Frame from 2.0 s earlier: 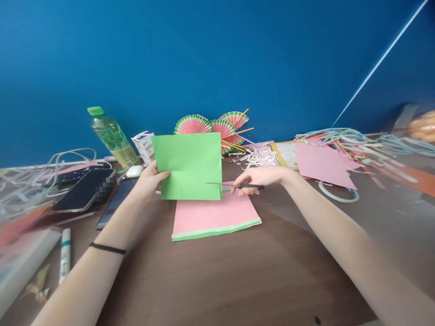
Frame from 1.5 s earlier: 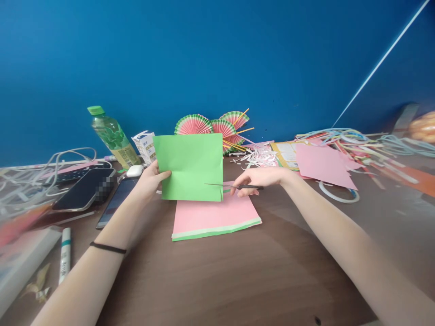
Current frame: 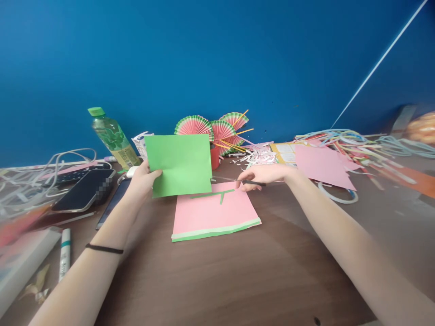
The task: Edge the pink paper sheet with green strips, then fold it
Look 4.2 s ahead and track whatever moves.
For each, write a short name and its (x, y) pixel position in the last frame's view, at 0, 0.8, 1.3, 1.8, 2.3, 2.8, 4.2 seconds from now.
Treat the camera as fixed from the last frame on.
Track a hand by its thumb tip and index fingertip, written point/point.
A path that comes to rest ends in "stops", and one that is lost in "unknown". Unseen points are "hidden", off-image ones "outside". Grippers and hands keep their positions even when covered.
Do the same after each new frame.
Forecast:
green paper sheet: (180, 165) (161, 187) (157, 186) stops
black-handled scissors: (246, 182) (266, 170) stops
pink paper sheet with green edge: (214, 213) (214, 213) (217, 213) (216, 225) (218, 223) (222, 224) (229, 226)
long green paper strip: (213, 195) (213, 195) (219, 195) (214, 203) (216, 188) (217, 184) (220, 189)
short green paper strip: (222, 198) (222, 198) (222, 198) (224, 210) (222, 190) (223, 187) (236, 187)
left hand: (165, 171)/(163, 159) (150, 169)/(150, 154) (213, 211)/(218, 193) (212, 206)/(213, 200) (208, 199)/(215, 193) (218, 205)/(223, 192) (222, 206)/(217, 189)
right hand: (243, 190)/(238, 191) (231, 182)/(228, 183) (235, 173)/(234, 174) (224, 204)/(227, 197) (223, 188)/(227, 187) (224, 183)/(228, 182) (239, 186)/(247, 184)

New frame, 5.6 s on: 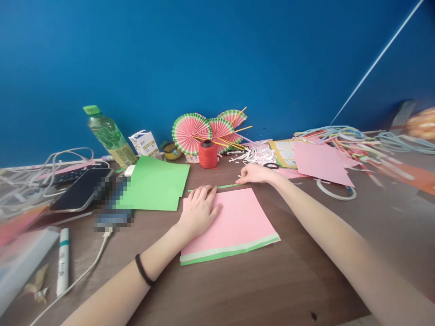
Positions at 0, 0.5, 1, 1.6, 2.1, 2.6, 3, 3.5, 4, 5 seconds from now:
left hand: (220, 204)/(217, 189) (220, 204)/(218, 189) (220, 204)/(218, 189) (220, 204)/(218, 189) (220, 204)/(218, 189) (220, 204)/(217, 188) (217, 203)/(216, 189) (213, 202)/(214, 186) (173, 185)/(175, 175) (146, 182)/(123, 162)
right hand: (238, 184)/(249, 180) (236, 184)/(247, 181) (236, 184)/(247, 182) (235, 184)/(246, 181) (235, 185)/(246, 182) (235, 183)/(246, 183) (236, 175)/(245, 180) (243, 160)/(251, 166) (259, 162)/(261, 164) (275, 157)/(266, 155)

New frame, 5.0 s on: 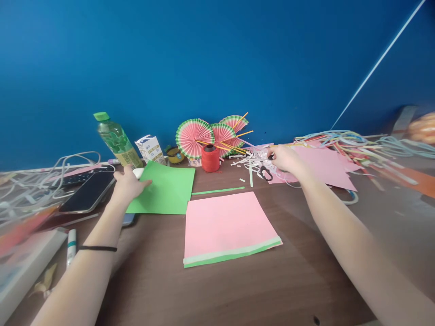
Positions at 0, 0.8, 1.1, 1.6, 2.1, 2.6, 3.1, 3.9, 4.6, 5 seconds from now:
green paper sheet: (165, 189) (168, 188) (168, 180) (158, 152) (172, 149) (177, 153) (178, 153) (181, 154) (184, 157) (183, 158)
black-handled scissors: (265, 168) (262, 150) (260, 145) (246, 160) (224, 173) stops
left hand: (151, 185)/(129, 166) (153, 184)/(135, 165) (149, 170)/(149, 166) (135, 156)/(129, 148) (149, 158)/(143, 152) (156, 158)/(150, 153) (158, 160)/(152, 153) (160, 161)/(156, 154) (168, 163)/(157, 153) (168, 164)/(162, 153)
right hand: (277, 161)/(267, 159) (264, 153)/(256, 151) (261, 144)/(254, 147) (238, 159)/(238, 165) (216, 179)/(218, 183) (218, 176)/(219, 182) (217, 174)/(222, 179) (215, 178)/(222, 179) (215, 176)/(225, 178) (216, 173)/(226, 179)

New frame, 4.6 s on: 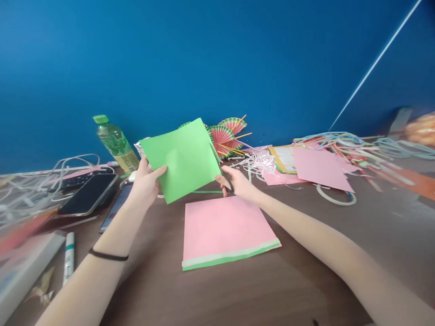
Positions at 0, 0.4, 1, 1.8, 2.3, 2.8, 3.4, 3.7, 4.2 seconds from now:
green paper sheet: (184, 159) (182, 160) (180, 159) (187, 166) (189, 166) (189, 166) (181, 165) (171, 167) (183, 180)
black-handled scissors: (223, 175) (223, 174) (223, 175) (225, 173) (225, 171) (226, 173) (223, 176) (236, 171) (232, 182)
left hand: (168, 166)/(156, 156) (168, 167)/(162, 155) (165, 168)/(160, 158) (172, 171)/(169, 162) (174, 173)/(172, 163) (174, 174)/(171, 164) (167, 171)/(164, 163) (159, 171)/(156, 161) (171, 177)/(170, 170)
right hand: (215, 178)/(224, 181) (215, 175)/(225, 181) (220, 170)/(221, 181) (218, 173)/(223, 180) (218, 172)/(223, 178) (217, 176)/(217, 177) (219, 182)/(224, 186) (229, 177)/(231, 183) (231, 191)/(231, 194)

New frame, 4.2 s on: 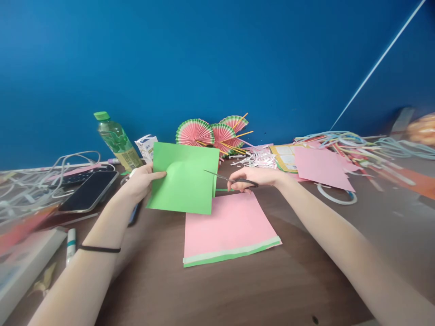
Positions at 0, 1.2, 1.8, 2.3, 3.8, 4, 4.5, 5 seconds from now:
green paper sheet: (184, 177) (186, 180) (186, 180) (184, 179) (193, 166) (196, 167) (198, 169) (184, 158)
black-handled scissors: (232, 180) (231, 182) (231, 183) (234, 182) (264, 184) stops
left hand: (171, 175)/(170, 167) (172, 176)/(172, 169) (172, 176)/(172, 168) (171, 176)/(170, 165) (176, 169)/(174, 158) (179, 170)/(176, 160) (182, 171)/(179, 161) (168, 166)/(165, 156)
right hand: (232, 189)/(231, 192) (231, 191)/(230, 193) (232, 193)/(231, 195) (233, 190)/(232, 192) (223, 162)/(228, 161) (226, 161)/(229, 161) (228, 159)/(229, 161) (232, 153)/(230, 154)

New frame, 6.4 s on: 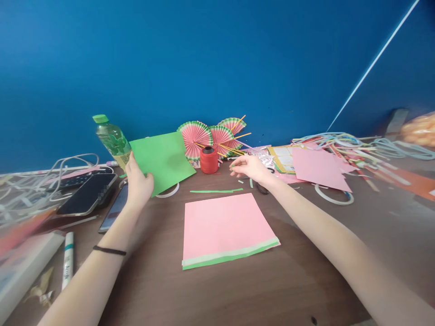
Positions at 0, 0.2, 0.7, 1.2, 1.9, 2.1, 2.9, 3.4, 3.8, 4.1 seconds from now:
short green paper strip: hidden (239, 178) (240, 187) (236, 182) (234, 187) stops
left hand: (153, 177)/(134, 152) (149, 173)/(111, 152) (218, 204)/(221, 190) (219, 209)/(216, 193) stops
right hand: (232, 169)/(231, 168) (234, 172)/(236, 172) (231, 181)/(234, 184) (237, 174)/(238, 175) (241, 188)/(248, 187) (241, 189)/(248, 187) (239, 187)/(248, 186) (239, 187)/(248, 186) (239, 186)/(249, 186) (240, 180)/(250, 181)

